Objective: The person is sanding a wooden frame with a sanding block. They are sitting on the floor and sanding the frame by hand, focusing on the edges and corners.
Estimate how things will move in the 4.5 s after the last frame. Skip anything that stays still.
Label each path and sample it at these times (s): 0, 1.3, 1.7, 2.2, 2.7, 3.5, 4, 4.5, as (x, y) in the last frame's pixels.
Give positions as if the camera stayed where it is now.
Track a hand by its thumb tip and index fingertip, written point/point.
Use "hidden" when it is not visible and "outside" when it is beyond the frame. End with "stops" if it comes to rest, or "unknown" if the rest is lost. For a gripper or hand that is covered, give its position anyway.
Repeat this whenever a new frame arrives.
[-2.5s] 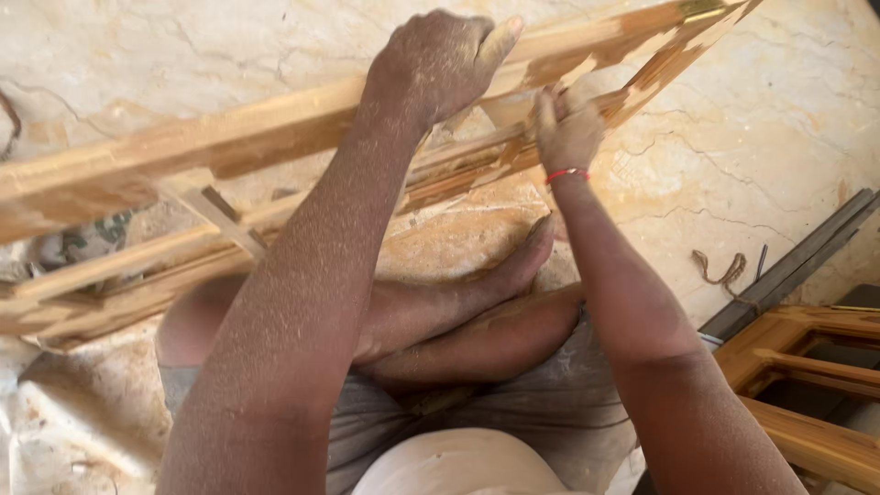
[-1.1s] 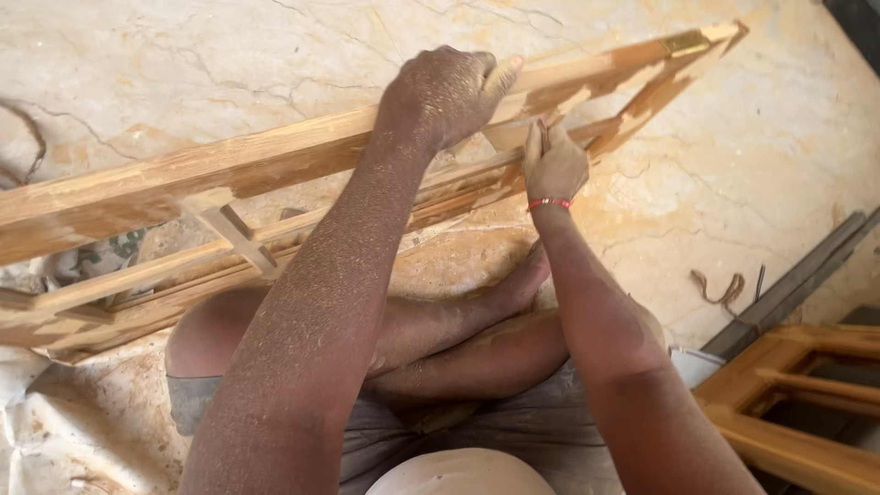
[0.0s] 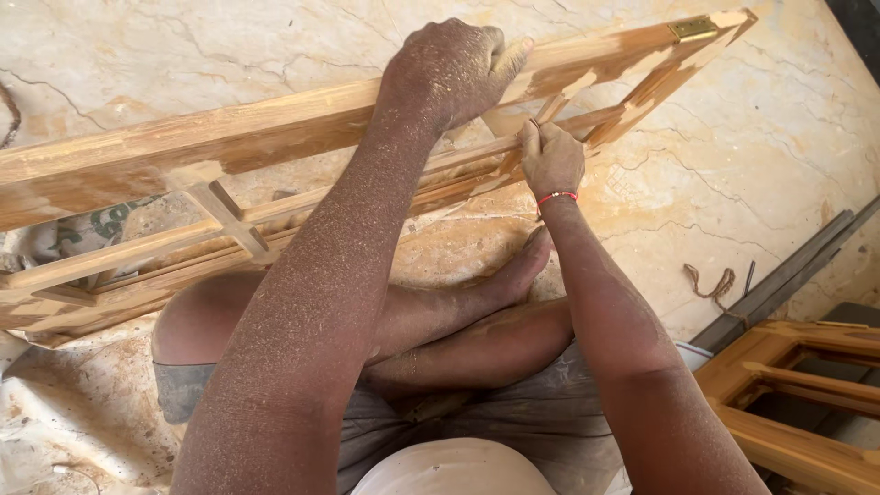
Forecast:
long wooden window frame with brass hinges: (385, 172) (370, 175) (371, 177) (375, 172) (366, 176) (372, 177) (378, 170) (391, 172)
small reddish sandpaper piece: (533, 125) hidden hidden (542, 162) (536, 175) (528, 194) (520, 156) (548, 123)
left hand: (527, 47)/(487, 71) (527, 55)/(484, 88) (524, 60)/(485, 83) (526, 57)/(485, 75) (522, 72)/(487, 77) (520, 70)/(478, 86) (524, 81)/(488, 87) (525, 89)/(489, 98)
right hand: (527, 123)/(534, 142) (554, 97)/(553, 123) (560, 102)/(557, 137) (538, 160)/(533, 177) (515, 136)/(532, 139) (527, 187)/(523, 194) (531, 158)/(524, 150) (549, 126)/(545, 125)

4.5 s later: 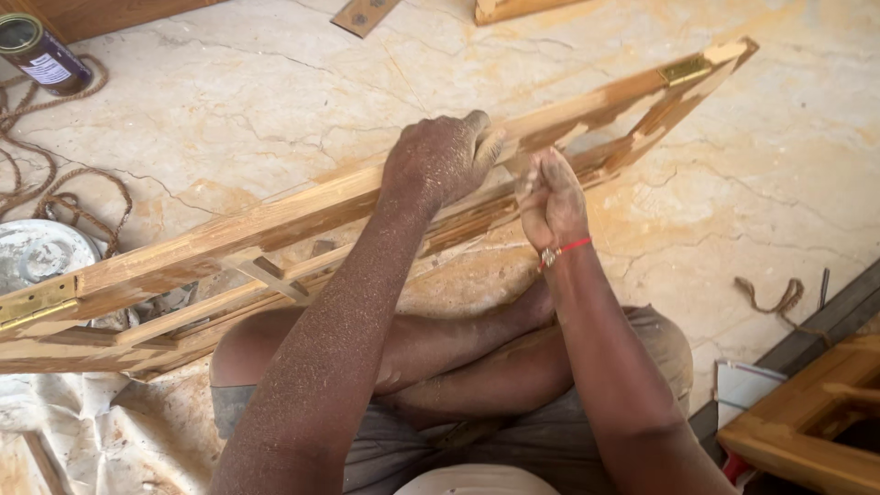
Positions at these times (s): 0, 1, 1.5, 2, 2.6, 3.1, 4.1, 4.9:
long wooden window frame with brass hinges: (385, 227) (396, 225) (405, 216) (402, 218) (405, 218) (387, 220) (378, 215) (392, 220)
small reddish sandpaper piece: (545, 157) (523, 166) hidden hidden (504, 173) (458, 193) (453, 196) (508, 193)
left hand: (499, 139)/(472, 148) (498, 132)/(475, 143) (510, 128)/(486, 141) (508, 122)/(484, 132) (508, 116)/(484, 138) (501, 116)/(473, 143) (503, 116)/(474, 142) (509, 102)/(485, 120)
right hand: (545, 160)/(543, 158) (538, 168)/(532, 161) (485, 178)/(482, 181) (463, 189)/(456, 193) (518, 162)/(510, 166) (474, 185)/(467, 188) (460, 185)/(457, 191) (518, 199)/(508, 187)

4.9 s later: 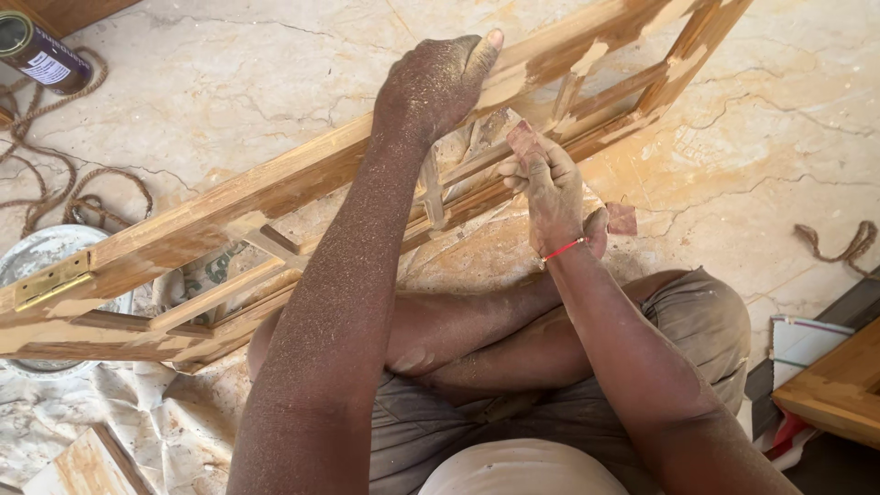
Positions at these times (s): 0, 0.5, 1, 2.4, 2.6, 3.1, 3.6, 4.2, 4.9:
long wooden window frame with brass hinges: (392, 186) (392, 188) (406, 191) (397, 186) (395, 186) (403, 184) (406, 187) (407, 194) (412, 188)
small reddish sandpaper piece: (521, 139) (566, 145) hidden hidden hidden hidden hidden hidden hidden
left hand: (498, 30)/(481, 58) (500, 71)/(470, 61) (512, 60)/(471, 73) (508, 67)/(471, 73) (507, 67)/(470, 76) (511, 63)/(469, 75) (509, 65)/(470, 73) (512, 76)/(470, 82) (507, 72)/(464, 81)
right hand: (533, 144)/(521, 132) (562, 157)/(567, 137) (503, 152)/(517, 139) (423, 193)/(462, 178) (448, 163)/(472, 161) (505, 128)/(520, 128) (530, 120)/(545, 122) (509, 142)/(540, 127) (516, 152)/(548, 143)

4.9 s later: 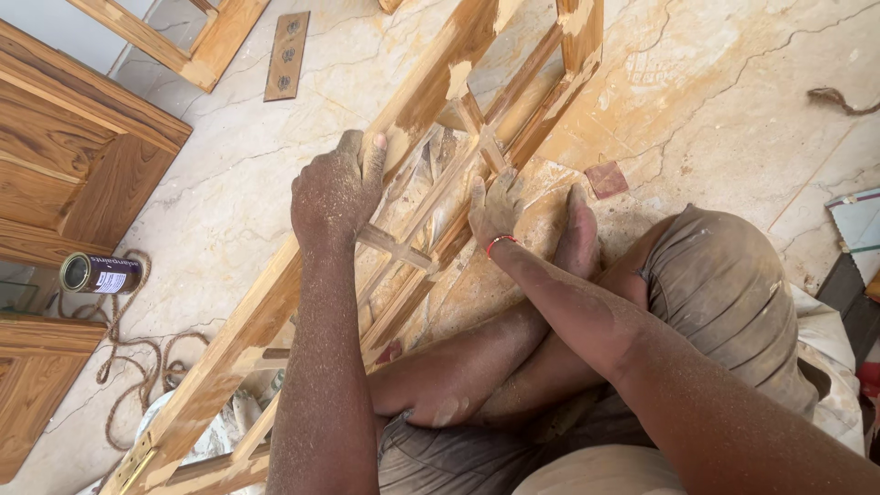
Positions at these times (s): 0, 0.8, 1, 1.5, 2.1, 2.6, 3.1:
right hand: (468, 170)/(497, 144) (461, 154)/(495, 132) (449, 162)/(482, 131) (426, 154)/(458, 120) (422, 144)/(459, 102) (408, 120)/(445, 77) (458, 162)/(482, 136)

